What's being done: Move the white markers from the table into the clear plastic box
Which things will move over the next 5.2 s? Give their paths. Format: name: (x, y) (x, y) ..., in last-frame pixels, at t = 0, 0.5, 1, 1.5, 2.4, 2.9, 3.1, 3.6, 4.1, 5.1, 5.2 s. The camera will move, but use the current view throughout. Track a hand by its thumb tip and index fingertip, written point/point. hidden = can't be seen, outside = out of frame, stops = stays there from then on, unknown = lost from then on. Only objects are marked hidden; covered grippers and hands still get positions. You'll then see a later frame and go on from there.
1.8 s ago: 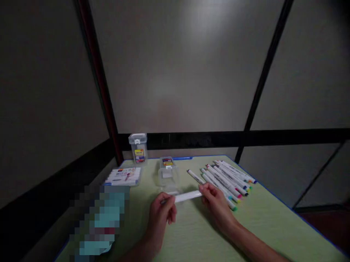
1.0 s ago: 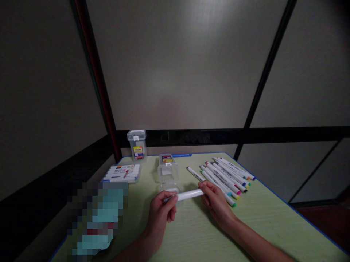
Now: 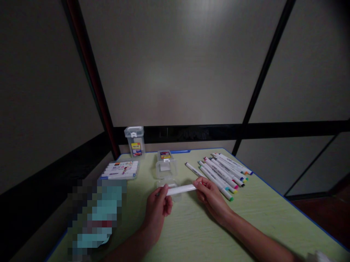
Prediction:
left hand: (170, 184)/(170, 196) (172, 186)/(174, 190) (172, 191)/(172, 191) (172, 191)/(171, 192) (170, 185)/(168, 196) (171, 184)/(170, 194) (173, 185)/(172, 193) (177, 188)/(174, 195) (178, 191)/(177, 195) (177, 191)/(175, 194) (176, 190)/(174, 193)
right hand: (193, 181)/(197, 189) (194, 179)/(198, 188) (194, 183)/(197, 189) (194, 183)/(197, 187) (197, 180)/(195, 179) (196, 177)/(194, 180) (196, 177)/(196, 181) (197, 176)/(198, 184) (199, 176)/(204, 191) (199, 175)/(201, 185) (198, 175)/(200, 185)

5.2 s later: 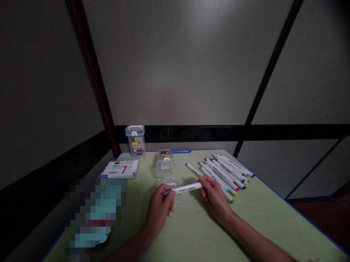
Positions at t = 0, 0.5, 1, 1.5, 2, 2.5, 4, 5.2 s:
left hand: (176, 190)/(174, 194) (175, 188)/(172, 194) (173, 187)/(172, 191) (176, 192)/(174, 190) (173, 188)/(171, 190) (172, 187)/(171, 189) (177, 191)/(174, 190) (175, 187)/(172, 201)
right hand: (199, 176)/(201, 186) (200, 179)/(197, 179) (199, 177)/(199, 185) (200, 176)/(202, 189) (197, 179)/(195, 182) (197, 180)/(194, 181) (200, 175)/(203, 188) (200, 180)/(198, 181)

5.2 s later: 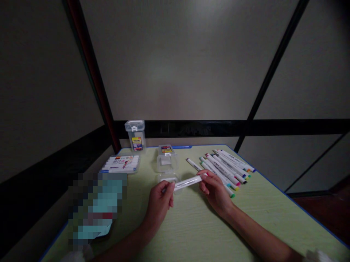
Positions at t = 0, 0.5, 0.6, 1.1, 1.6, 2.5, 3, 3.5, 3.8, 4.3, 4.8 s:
left hand: (175, 182)/(172, 195) (179, 189)/(176, 186) (179, 190)/(176, 186) (179, 188)/(177, 192) (177, 184)/(174, 197) (181, 190)/(177, 189) (179, 188)/(175, 188) (178, 187)/(175, 189) (179, 188)/(177, 186) (180, 189)/(178, 187) (181, 191)/(178, 189)
right hand: (201, 175)/(199, 176) (201, 172)/(201, 178) (201, 171)/(202, 179) (202, 170)/(203, 180) (201, 173)/(200, 176) (201, 174)/(200, 176) (200, 174)/(199, 176) (200, 173)/(200, 178) (201, 173)/(203, 180) (202, 170)/(204, 182) (201, 173)/(199, 175)

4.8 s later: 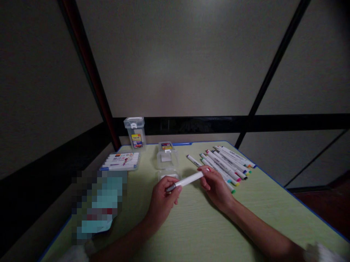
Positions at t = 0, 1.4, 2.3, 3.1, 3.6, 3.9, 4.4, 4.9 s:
white marker with red end: (188, 180) (186, 180) (187, 179) (189, 167) (186, 167) (181, 167) (168, 163) (162, 160)
left hand: (182, 187)/(179, 186) (181, 185)/(178, 182) (179, 180)/(175, 190) (176, 183)/(175, 186) (176, 192)/(182, 192) stops
right hand: (201, 169)/(200, 171) (201, 167)/(206, 181) (201, 169)/(203, 178) (206, 167)/(202, 168) (202, 168)/(195, 168) (193, 174)/(188, 169) (174, 171)/(172, 167) (174, 175)/(171, 170)

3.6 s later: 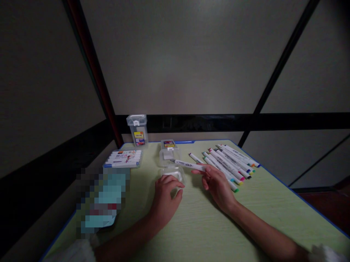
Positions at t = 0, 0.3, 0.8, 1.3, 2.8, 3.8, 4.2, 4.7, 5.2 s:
white marker with red end: (189, 165) (184, 165) (171, 161) (164, 157) stops
white marker with purple end: (199, 162) (199, 162) (199, 162) (199, 162) (199, 162) (198, 159) (192, 152) (196, 172) (201, 177)
left hand: (178, 190)/(184, 190) (179, 190)/(185, 190) (178, 189)/(183, 191) (178, 188)/(183, 190) (177, 188)/(183, 190) (176, 186)/(182, 187) (171, 183)/(173, 177) (169, 175)/(165, 164) (172, 176)/(175, 187)
right hand: (204, 167)/(198, 166) (195, 172)/(190, 168) (176, 169)/(174, 164) (176, 173)/(173, 167) (201, 169)/(209, 172) (197, 161)/(202, 171) (198, 156)/(200, 163) (200, 169)/(207, 182) (197, 169)/(205, 182)

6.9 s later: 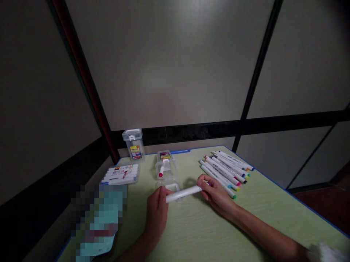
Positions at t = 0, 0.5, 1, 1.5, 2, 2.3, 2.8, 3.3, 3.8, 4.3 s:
left hand: (166, 186)/(172, 200) (166, 185)/(171, 199) (166, 186)/(172, 198) (169, 189)/(171, 191) (170, 190)/(171, 187) (170, 190)/(170, 187) (170, 190)/(170, 187) (171, 191)/(170, 186) (172, 191)/(171, 187) (173, 191)/(173, 205)

